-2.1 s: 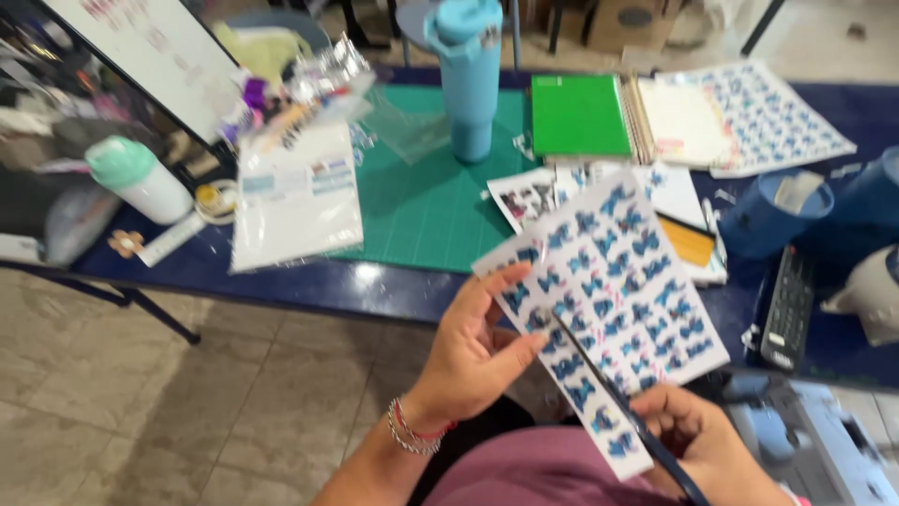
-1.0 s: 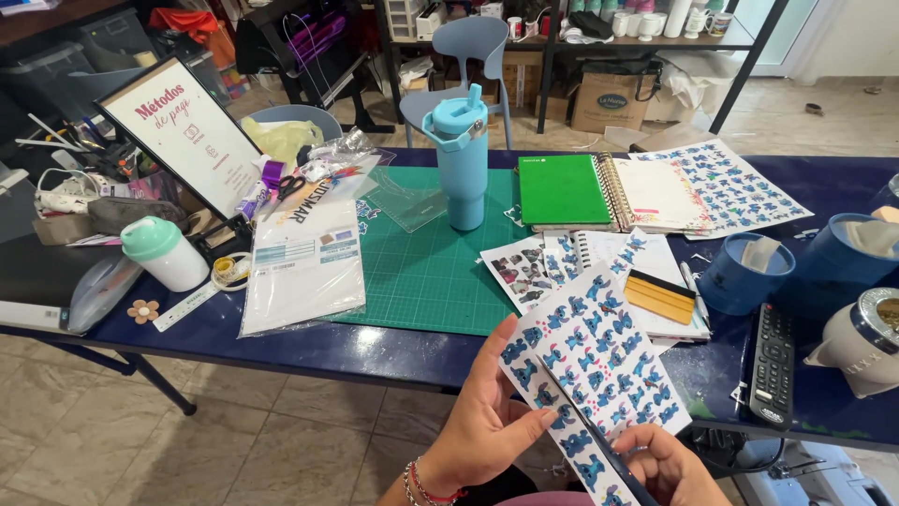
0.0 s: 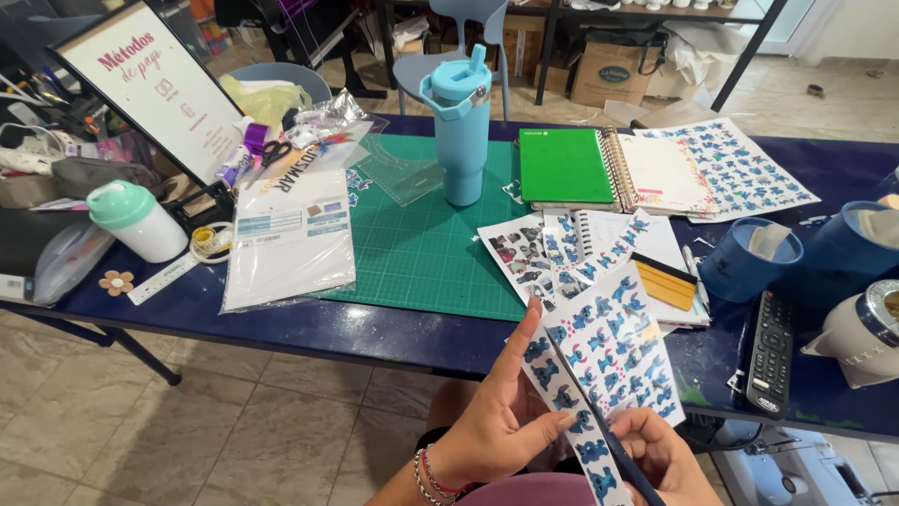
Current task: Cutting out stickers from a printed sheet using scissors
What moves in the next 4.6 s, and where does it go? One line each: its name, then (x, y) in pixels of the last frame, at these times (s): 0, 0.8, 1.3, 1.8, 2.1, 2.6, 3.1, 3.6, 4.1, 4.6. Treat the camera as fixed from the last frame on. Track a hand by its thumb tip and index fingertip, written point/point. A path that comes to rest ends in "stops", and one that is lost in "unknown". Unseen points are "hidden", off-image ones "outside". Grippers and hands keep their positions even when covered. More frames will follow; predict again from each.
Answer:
dark blue scissors: (607, 433) (582, 357) (602, 326) (633, 323) (650, 331) (645, 467) (641, 490) (643, 493) (643, 493) (635, 484)
blue cartoon sticker sheet: (612, 351) (600, 299) (583, 303) (583, 303) (566, 289) (548, 291) (549, 304) (546, 300) (561, 307) (573, 319)
narrow blue cartoon sticker strip: (573, 415) (559, 332) (496, 295) (484, 278) stops
left hand: (569, 414)/(535, 310) (553, 306)/(527, 238) (492, 260)/(495, 214) (552, 279)/(544, 247) (561, 309)/(547, 276) (537, 343)/(521, 293) (539, 373)/(521, 313) (540, 371)/(520, 312) (556, 381)/(540, 319) (565, 391)/(554, 326)
right hand: (615, 474)/(615, 434) (580, 375)/(588, 356) (599, 364)/(608, 335) (620, 354)/(622, 330) (630, 366)/(626, 340) outside/(613, 457) outside/(605, 477) outside/(614, 486) outside/(609, 483) outside/(608, 478)

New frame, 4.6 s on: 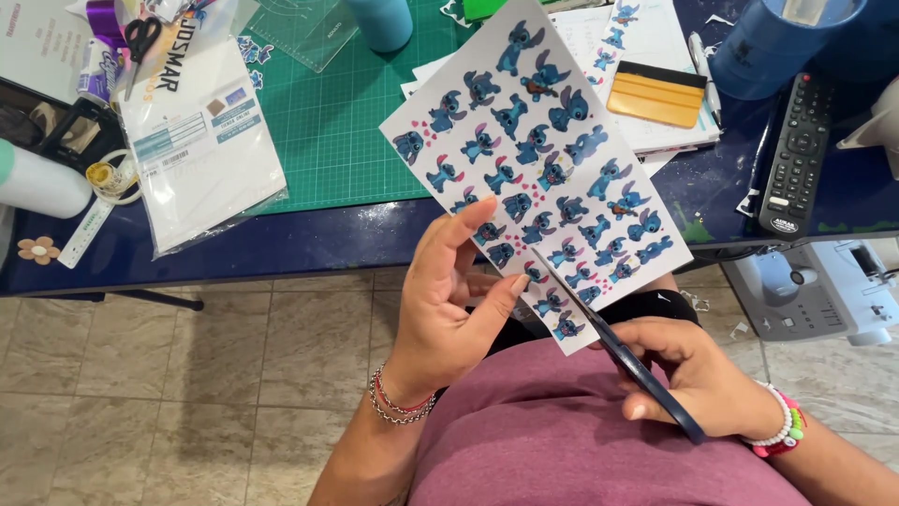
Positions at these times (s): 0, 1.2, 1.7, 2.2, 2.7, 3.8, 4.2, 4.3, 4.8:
dark blue scissors: (618, 349) (618, 344) (617, 341) (616, 343) (619, 345) (617, 344) (620, 339) (618, 338) (615, 331)
blue cartoon sticker sheet: (534, 176) (568, 188) (566, 188) (577, 188) (584, 189) (575, 185) (572, 181) (572, 185) (552, 195)
left hand: (519, 278)/(492, 203) (545, 297)/(524, 221) (547, 300)/(525, 220) (543, 302)/(524, 222) (542, 304)/(527, 219) (539, 307)/(504, 218) (544, 304)/(502, 213) (543, 305)/(502, 213) (500, 249)/(467, 175)
right hand: (631, 412)/(592, 343) (633, 407)/(604, 369) (631, 407)/(605, 369) (636, 415)/(618, 381) (642, 411)/(629, 391) (639, 415)/(630, 391) (638, 413)/(619, 377) (636, 414)/(623, 383) (622, 393)/(625, 338)

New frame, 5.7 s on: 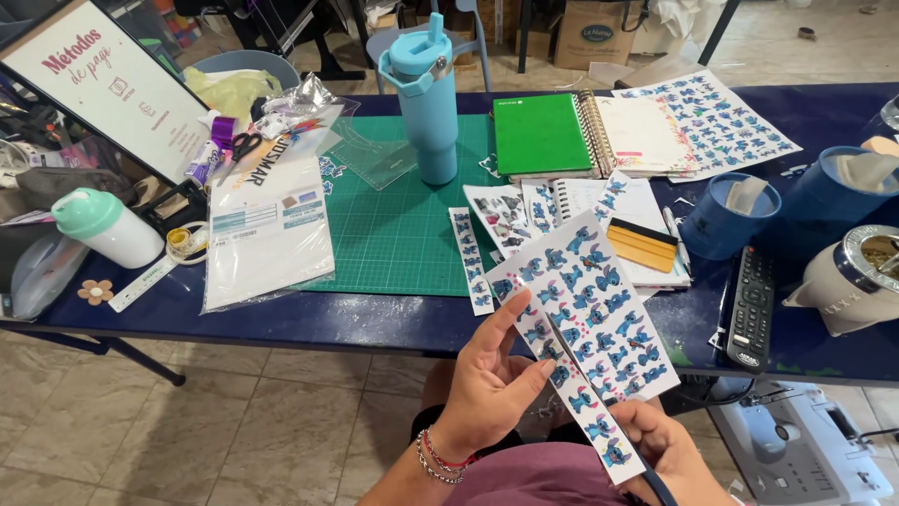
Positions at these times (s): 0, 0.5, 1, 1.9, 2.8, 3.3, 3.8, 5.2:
dark blue scissors: (639, 457) (613, 431) (612, 437) (614, 432) (615, 423) (620, 422) (619, 421) (607, 421)
blue cartoon sticker sheet: (587, 316) (585, 331) (596, 343) (604, 350) (623, 345) (627, 342) (628, 344) (610, 345)
left hand: (550, 366)/(529, 293) (554, 376)/(525, 291) (540, 351)/(523, 298) (555, 365)/(544, 317) (557, 368)/(548, 332) (560, 370)/(549, 333) (557, 371)/(548, 332) (546, 336)/(535, 311)
right hand: (604, 466)/(601, 420) (607, 468)/(601, 425) (607, 465)/(594, 426) (607, 473)/(607, 429) (625, 471)/(608, 429) (626, 472)/(615, 434) (629, 474)/(616, 436) (610, 470)/(610, 422)

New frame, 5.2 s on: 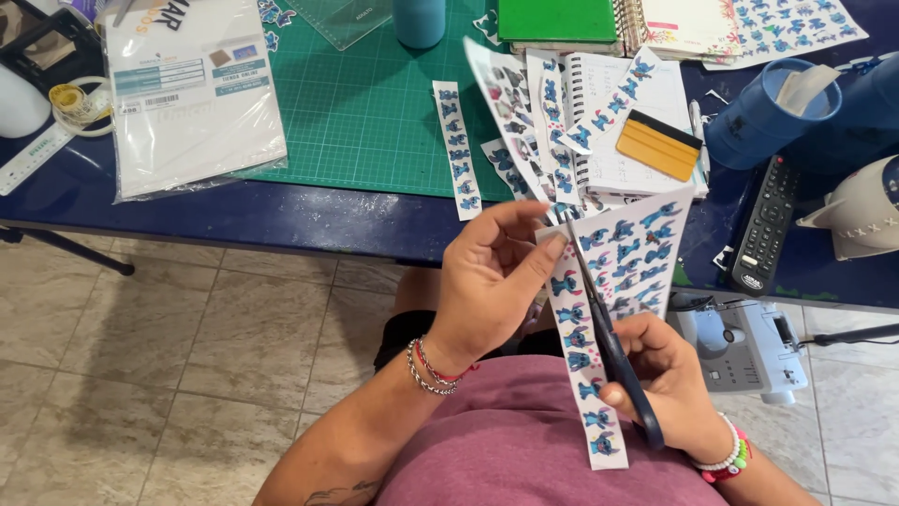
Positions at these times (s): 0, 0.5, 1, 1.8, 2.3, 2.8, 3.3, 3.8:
dark blue scissors: (607, 340) (617, 328) (614, 333) (591, 239) (616, 194) (618, 199) (662, 279) (680, 330)
blue cartoon sticker sheet: (629, 260) (609, 248) (629, 246) (590, 174) (563, 164) (572, 162) (559, 72) (581, 146)
blue cartoon sticker strip with pink hearts: (579, 344) (594, 340) (584, 336) (571, 235) (505, 175) (548, 208) (548, 208) hidden
left hand: (560, 249)/(549, 217) (544, 238)/(537, 230) (546, 238)/(536, 230) (530, 148)/(525, 143) (494, 90)/(499, 74) (534, 153)/(553, 112) (531, 88)/(524, 63) (552, 186)/(535, 109)
right hand: (607, 391)/(608, 339) (619, 372)/(612, 350) (611, 377)/(605, 347) (583, 264)/(585, 254) (619, 229)/(610, 219) (621, 226)/(612, 222) (678, 326)/(625, 272) (720, 390)/(627, 323)

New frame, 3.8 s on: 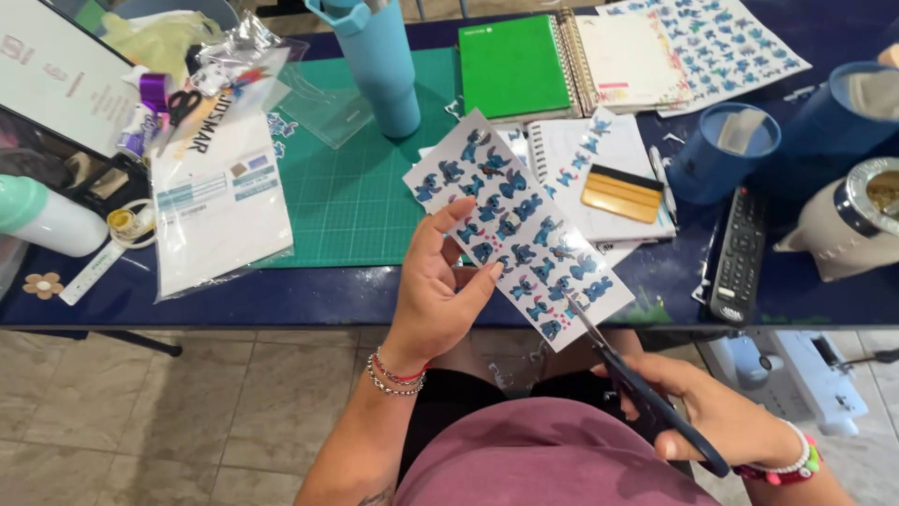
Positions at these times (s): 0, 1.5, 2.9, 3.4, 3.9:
dark blue scissors: (635, 385) (648, 439) (633, 429) (629, 423) (629, 423)
blue cartoon sticker sheet: (517, 228) (515, 251) (526, 266) (523, 260) (521, 261)
left hand: (496, 265)/(471, 203) (497, 311)/(463, 238) (514, 323)/(493, 252) (512, 320)/(482, 250) (510, 322)/(480, 250)
right hand: (664, 445)/(595, 379) (661, 503)/(617, 441) (649, 492)/(600, 434) (640, 485)/(599, 432) (637, 484)/(621, 456)

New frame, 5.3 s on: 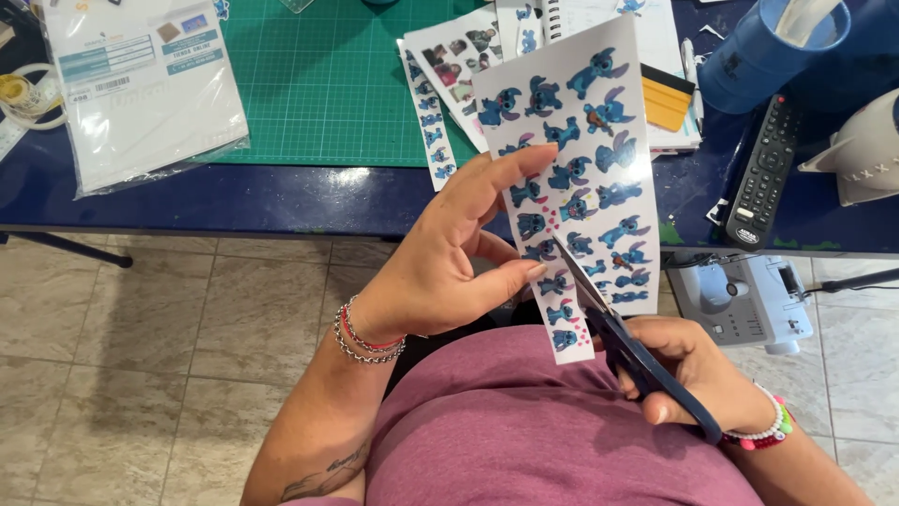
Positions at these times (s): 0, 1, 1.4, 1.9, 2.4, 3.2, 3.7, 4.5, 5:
dark blue scissors: (629, 349) (644, 358) (642, 357) (648, 362) (648, 359) (636, 334) (631, 328) (618, 319) (618, 319)
blue cartoon sticker sheet: (579, 176) (572, 155) (573, 154) (582, 165) (572, 163) (571, 170) (577, 188) (580, 188) (590, 206)
left hand: (538, 263)/(549, 151) (551, 248)/(530, 142) (562, 245)/(520, 141) (562, 248)/(531, 143) (561, 250)/(528, 147) (552, 260)/(535, 152) (559, 279)/(548, 162) (539, 230)/(516, 152) (549, 242)/(534, 161)
right hand: (653, 414)/(629, 391) (641, 399)/(604, 362) (630, 391)/(603, 361) (606, 366)/(608, 365) (608, 362)/(593, 338) (610, 368)/(619, 362) (605, 378)/(609, 332) (605, 371)/(619, 340) (607, 373)/(610, 336)

